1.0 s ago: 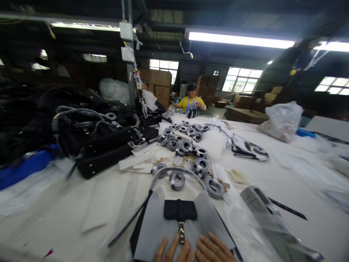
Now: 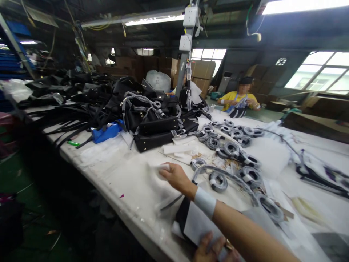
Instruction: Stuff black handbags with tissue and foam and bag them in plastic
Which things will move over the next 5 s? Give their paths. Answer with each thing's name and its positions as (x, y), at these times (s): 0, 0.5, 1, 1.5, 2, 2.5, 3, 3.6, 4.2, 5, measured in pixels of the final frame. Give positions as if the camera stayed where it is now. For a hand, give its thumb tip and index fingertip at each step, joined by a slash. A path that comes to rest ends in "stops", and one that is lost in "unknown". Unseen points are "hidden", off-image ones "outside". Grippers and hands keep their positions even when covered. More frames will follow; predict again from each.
black handbag with tissue cover: (215, 233) (227, 227) (229, 228) (230, 237) (229, 229) (230, 227) (229, 228) (231, 228) (228, 228) (227, 227)
white foam strip: (159, 173) (237, 243) (229, 238) (240, 225) (228, 246) (223, 243) (222, 243) (228, 241) (231, 244) (229, 241)
left hand: outside outside outside outside outside outside outside outside (236, 252)/(239, 232) (226, 251)/(235, 236)
right hand: (161, 172)/(159, 172) (272, 247)/(265, 228) (264, 249)/(262, 237) (278, 243)/(276, 234) outside/(255, 253) outside/(241, 242) outside/(236, 240) outside/(233, 244) outside/(234, 247) outside/(246, 247)

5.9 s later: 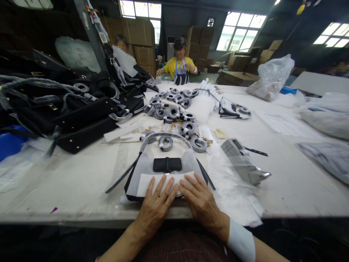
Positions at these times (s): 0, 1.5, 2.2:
white foam strip: (167, 184) (161, 181) (162, 180)
left hand: (171, 200)/(178, 187) (161, 192)/(175, 183) (171, 195)/(179, 185)
right hand: (187, 195)/(177, 189) (196, 191)/(196, 184) (190, 179)/(191, 176)

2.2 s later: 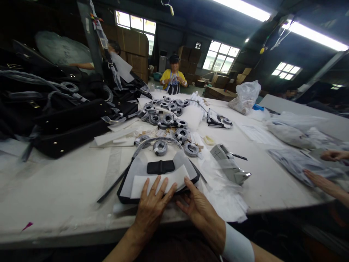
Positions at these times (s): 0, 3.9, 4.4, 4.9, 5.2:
black handbag with tissue cover: (160, 177) hidden hidden (141, 169) (135, 168)
white foam strip: (160, 183) hidden hidden (123, 172) (114, 170)
long translucent tissue strip: hidden (214, 193) (218, 195) (200, 185) (180, 197)
right hand: (187, 180)/(186, 179) (205, 138)/(206, 137) (213, 174)/(214, 173) (182, 185)/(177, 166) (176, 185)/(171, 177)

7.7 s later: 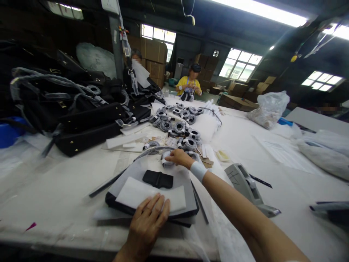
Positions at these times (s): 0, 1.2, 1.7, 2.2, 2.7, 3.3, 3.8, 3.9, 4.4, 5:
white foam strip: (151, 198) (156, 195) (154, 196) (156, 197) (157, 197) (155, 197) (155, 195) (155, 195) (154, 191) (157, 193)
long translucent tissue strip: (168, 160) (185, 158) (179, 193) (177, 199) (177, 195) (177, 198) (178, 202) (178, 200) (171, 196) (176, 204)
left hand: (161, 215)/(171, 203) (168, 213)/(176, 201) (166, 213)/(175, 202) (167, 213)/(177, 200) (170, 214)/(180, 202) (164, 214)/(177, 203) (166, 210)/(178, 200) (166, 208)/(179, 199) (167, 202)/(177, 191) (169, 206)/(181, 196)
right hand: (166, 159)/(170, 160) (183, 162)/(187, 161) (182, 216)/(172, 205) (182, 175)/(179, 173) (181, 175)/(177, 170) (172, 178)/(177, 178) (188, 169)/(188, 170) (198, 176)/(198, 179) (200, 220)/(199, 203) (186, 246)/(181, 251)

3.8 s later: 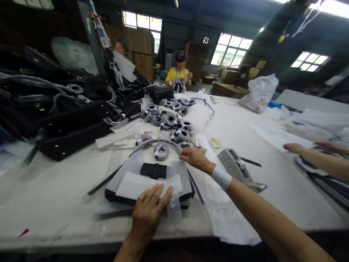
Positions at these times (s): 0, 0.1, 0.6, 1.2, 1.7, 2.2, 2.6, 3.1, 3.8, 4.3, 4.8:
white foam strip: (149, 188) (149, 187) (147, 183) (151, 185) (152, 187) (150, 188) (151, 186) (152, 187) (153, 187) (152, 186) (148, 181)
long translucent tissue strip: (174, 191) (174, 190) (169, 187) (175, 194) (174, 188) (173, 182) (176, 186) (179, 185) (181, 192) (180, 194) (176, 187)
left hand: (160, 200)/(172, 189) (160, 198)/(172, 188) (161, 193)/(169, 181) (163, 196)/(174, 185) (167, 202)/(176, 190) (164, 202)/(173, 190) (162, 201)/(172, 189) (168, 204)/(176, 190) (170, 202)/(179, 191) (169, 200)/(178, 189) (169, 192)/(174, 181)
right hand: (181, 160)/(181, 161) (190, 164)/(191, 168) (195, 205)/(194, 189) (183, 229)/(179, 233) (168, 169)/(167, 168) (156, 168)/(165, 169) (166, 164)/(174, 167) (175, 187)/(173, 179) (180, 191)/(178, 187) (208, 196)/(201, 182) (199, 210)/(201, 212)

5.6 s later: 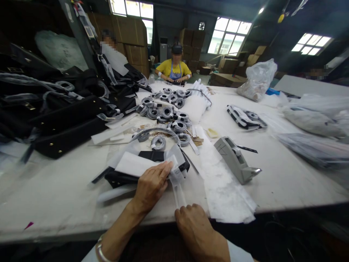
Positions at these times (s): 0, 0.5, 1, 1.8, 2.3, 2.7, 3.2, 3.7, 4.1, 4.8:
white foam strip: (145, 167) (148, 169) (149, 173) stops
long translucent tissue strip: (176, 175) (177, 184) (178, 184) (179, 191) (178, 191) (178, 189) (174, 172) (176, 169) (174, 170) (176, 187)
left hand: (161, 177)/(172, 164) (165, 180)/(175, 170) (165, 184)/(173, 173) (172, 185)/(177, 180) (172, 184)/(176, 180) (172, 185)/(177, 180) (179, 190)/(176, 181) (169, 181)/(175, 178) (170, 182)/(175, 178) (170, 185)/(177, 180)
right hand: (186, 220)/(179, 221) (185, 206)/(187, 208) (179, 183)/(175, 180) (187, 202)/(185, 191) (186, 215)/(176, 218) (187, 230)/(177, 229) (172, 172)/(170, 175) (169, 157)/(169, 157) (185, 179)/(175, 168) (185, 219)/(173, 221)

